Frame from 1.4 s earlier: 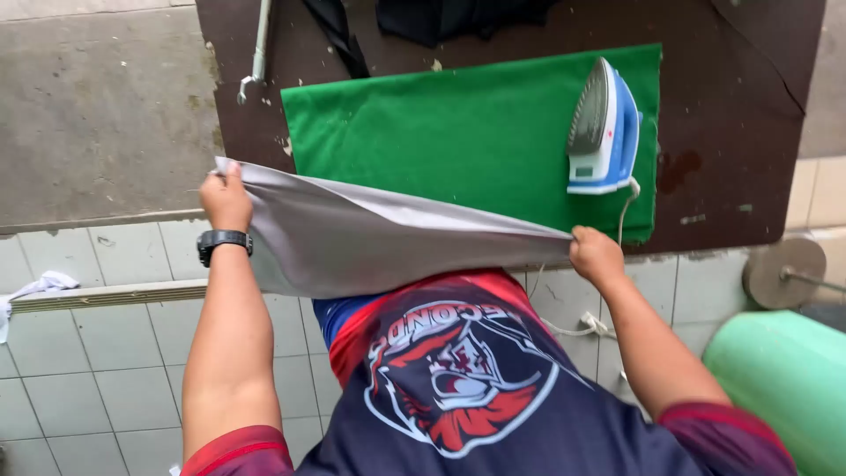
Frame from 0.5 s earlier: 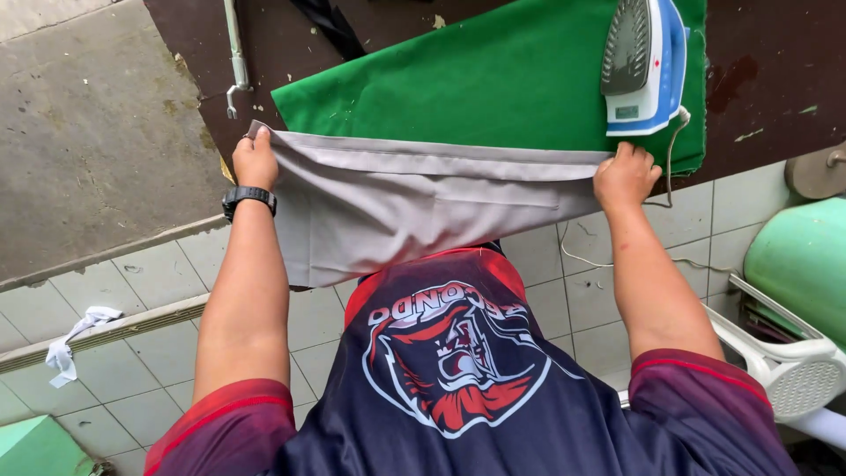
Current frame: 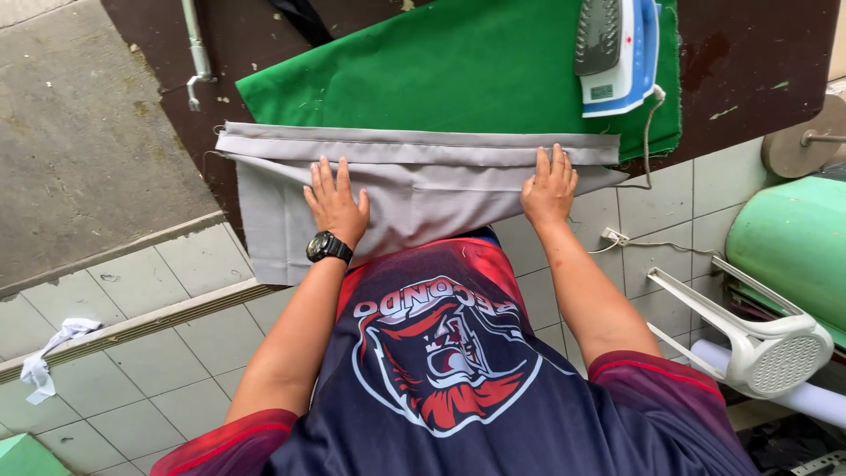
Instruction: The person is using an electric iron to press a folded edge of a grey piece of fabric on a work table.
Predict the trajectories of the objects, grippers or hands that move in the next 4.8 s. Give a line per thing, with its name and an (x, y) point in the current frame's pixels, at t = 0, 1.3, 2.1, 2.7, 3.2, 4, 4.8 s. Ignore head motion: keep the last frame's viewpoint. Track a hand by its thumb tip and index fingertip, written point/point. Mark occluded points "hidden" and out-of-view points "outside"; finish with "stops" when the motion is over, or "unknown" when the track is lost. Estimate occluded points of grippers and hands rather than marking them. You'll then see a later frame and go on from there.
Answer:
grey fabric piece: (397, 188) (397, 177) (381, 190) (373, 192) (359, 192) (351, 202) (385, 182)
blue and white electric iron: (617, 50) (602, 34) (526, 155) (534, 204) (455, 194) (372, 189) (582, 222)
left hand: (362, 193)/(342, 160) (436, 189)/(406, 170) (391, 209)/(363, 194) (342, 225)/(313, 210) (315, 237)/(285, 225) (298, 256)/(270, 246) (313, 243)/(284, 235)
right hand: (535, 178)/(542, 149) (618, 33)/(625, 30) (521, 146)/(512, 123) (515, 196)/(515, 174) (433, 188)/(434, 164) (340, 181)/(347, 154) (580, 208)/(581, 186)

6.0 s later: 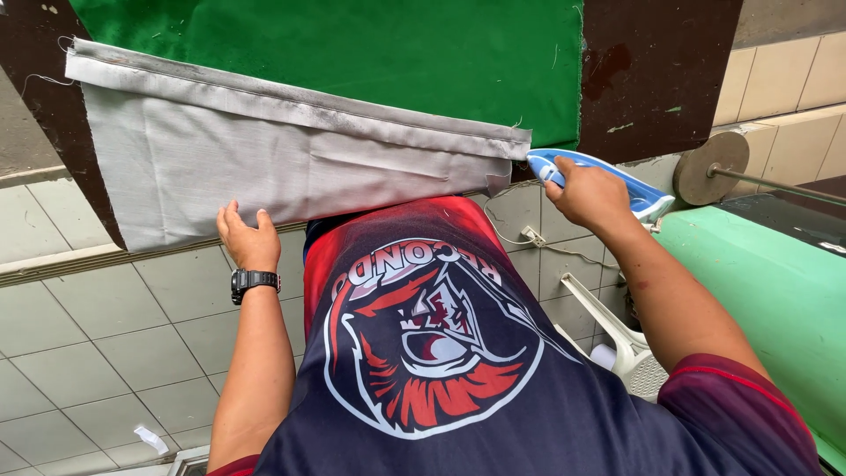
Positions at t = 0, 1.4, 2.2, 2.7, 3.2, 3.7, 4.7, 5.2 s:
blue and white electric iron: (601, 185) (563, 190) (499, 179) (477, 177) (473, 172) (517, 193) (502, 187) (450, 173)
left hand: (263, 214)/(236, 202) (211, 202)/(186, 189) (171, 197)/(145, 184) (178, 199)/(153, 186) (177, 205)/(152, 193) (179, 198)/(155, 186) (176, 201)/(152, 188) (173, 205)/(149, 194)
right hand: (548, 184)/(559, 160) (506, 184)/(520, 163) (444, 178)/(461, 153) (426, 177)/(444, 152) (427, 171)/(444, 147) (466, 184)/(482, 166) (458, 182)/(476, 160) (403, 174)/(420, 150)

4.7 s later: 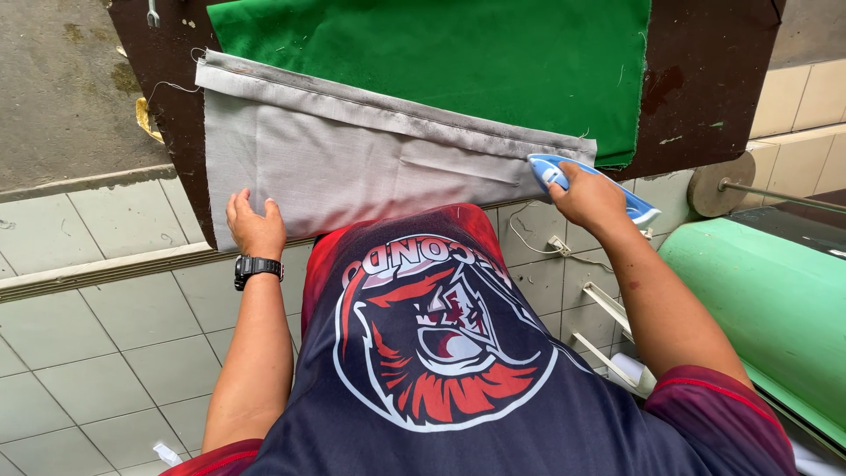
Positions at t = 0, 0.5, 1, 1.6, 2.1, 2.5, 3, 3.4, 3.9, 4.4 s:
grey fabric piece: (360, 152) (360, 151) (361, 151) (360, 152) (357, 149) (358, 148) (358, 148) (358, 149) (354, 148) (336, 156)
blue and white electric iron: (592, 189) (551, 175) (555, 171) (508, 150) (499, 143) (499, 143) (484, 141) (466, 138) (449, 125) (374, 104)
left hand: (270, 204)/(249, 192) (266, 208)/(245, 197) (264, 210)/(242, 200) (263, 213)/(241, 203) (261, 216)/(240, 206) (259, 216)/(237, 206) (253, 217)/(234, 207) (280, 202)/(260, 191) (321, 163)/(303, 137) (301, 112)/(280, 70)
right hand: (552, 185)/(562, 165) (509, 176)/(518, 155) (506, 175)/(516, 152) (462, 158)/(470, 135) (446, 153)/(454, 130) (449, 151)/(457, 127) (439, 150)/(446, 125) (426, 150)/(432, 125) (431, 144)/(435, 108) (357, 123)/(357, 87)

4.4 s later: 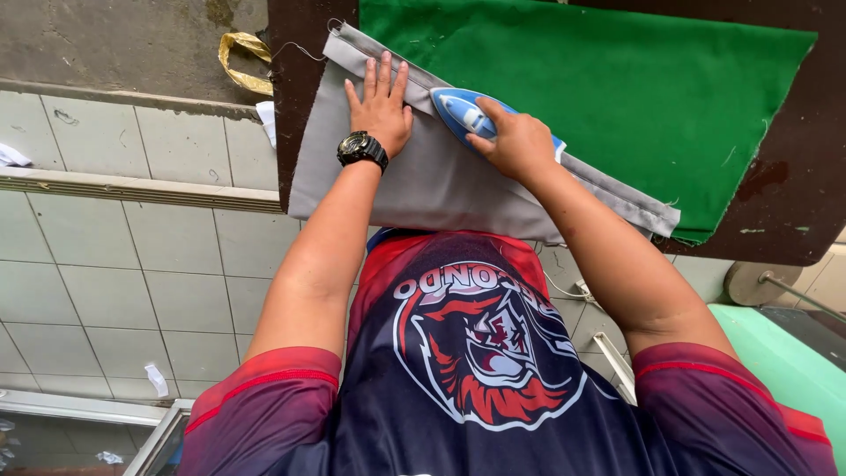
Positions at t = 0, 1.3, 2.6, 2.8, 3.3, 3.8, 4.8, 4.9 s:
blue and white electric iron: (492, 124) (441, 108) (442, 113) (439, 112) (445, 113) (447, 110) (419, 83) (459, 104)
left hand: (410, 108)/(405, 63) (340, 197)/(328, 179) (328, 199)/(317, 183) (327, 197)/(316, 181) (321, 195)/(310, 179) (315, 199)/(304, 185) (330, 174)/(317, 153) (346, 138)/(334, 115)
right hand: (470, 138)/(479, 102) (454, 130)/(472, 104) (452, 133)/(472, 108) (453, 141)/(453, 99) (449, 140)/(457, 108) (456, 128)/(449, 103) (392, 90)/(401, 58) (434, 111)/(445, 86)

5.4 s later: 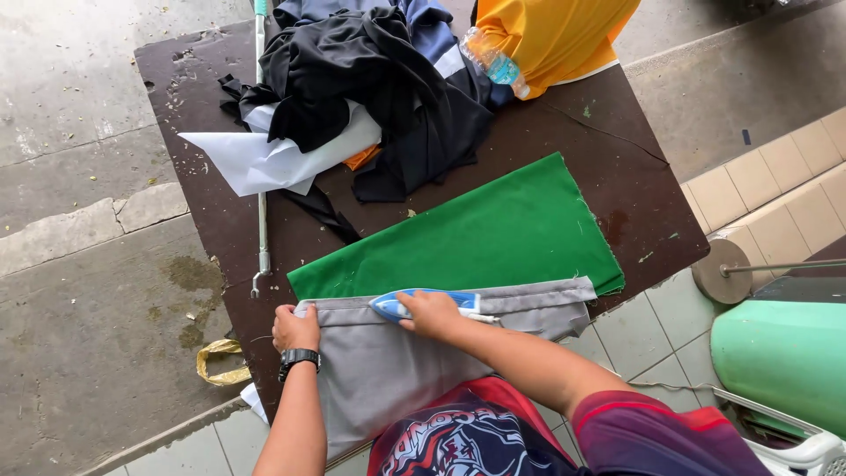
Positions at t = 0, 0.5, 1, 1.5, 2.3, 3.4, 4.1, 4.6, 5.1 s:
grey fabric piece: (410, 354) (408, 354) (402, 358) (405, 356) (406, 343) (418, 340) (426, 336) (426, 339) (433, 347)
blue and white electric iron: (424, 308) (416, 307) (374, 314) (449, 307) (508, 292) (600, 278) (561, 288) (646, 257) (599, 275)
left hand: (314, 304)/(293, 309) (310, 313)/(297, 320) (298, 308)/(294, 309) (295, 305)/(293, 308) (448, 315)/(417, 296) (458, 294)/(408, 298) (464, 291)/(409, 295) (461, 289)/(405, 292) (502, 315)/(474, 290)
right hand: (402, 323)/(398, 295) (395, 326)/(388, 300) (353, 334)/(344, 308) (432, 325)/(422, 299) (492, 311)/(485, 288) (593, 294)/(579, 271) (547, 308)/(536, 285) (629, 256)/(629, 235) (584, 291)/(573, 266)

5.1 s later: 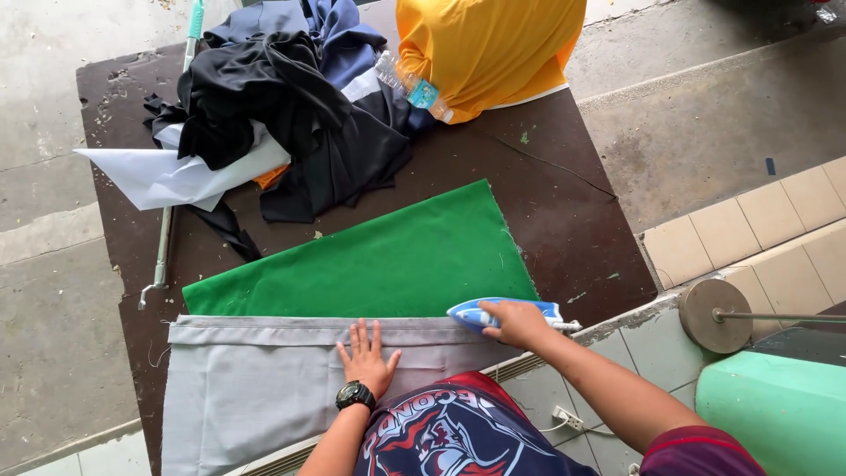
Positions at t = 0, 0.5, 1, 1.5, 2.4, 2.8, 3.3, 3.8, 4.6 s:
grey fabric piece: (317, 377) (301, 375) (307, 374) (311, 374) (286, 377) (280, 386) (264, 389) (251, 383) (266, 368)
blue and white electric iron: (504, 316) (422, 324) (459, 322) (507, 347) (375, 338) (330, 334) (258, 328) (247, 327) (431, 338)
left hand: (401, 350)/(376, 320) (333, 327)/(292, 321) (352, 343)/(327, 320) (379, 340)/(377, 319) (299, 335)/(269, 325) (229, 329)/(189, 335) (198, 325)/(186, 335) (184, 325)/(183, 330) (235, 319)/(216, 313)
right hand: (484, 332)/(480, 304) (399, 345)/(396, 320) (438, 332)/(438, 306) (491, 332)/(503, 310) (368, 351)/(366, 323) (317, 343)/(323, 314) (240, 339)/(246, 310) (234, 338)/(238, 310) (420, 335)/(438, 310)

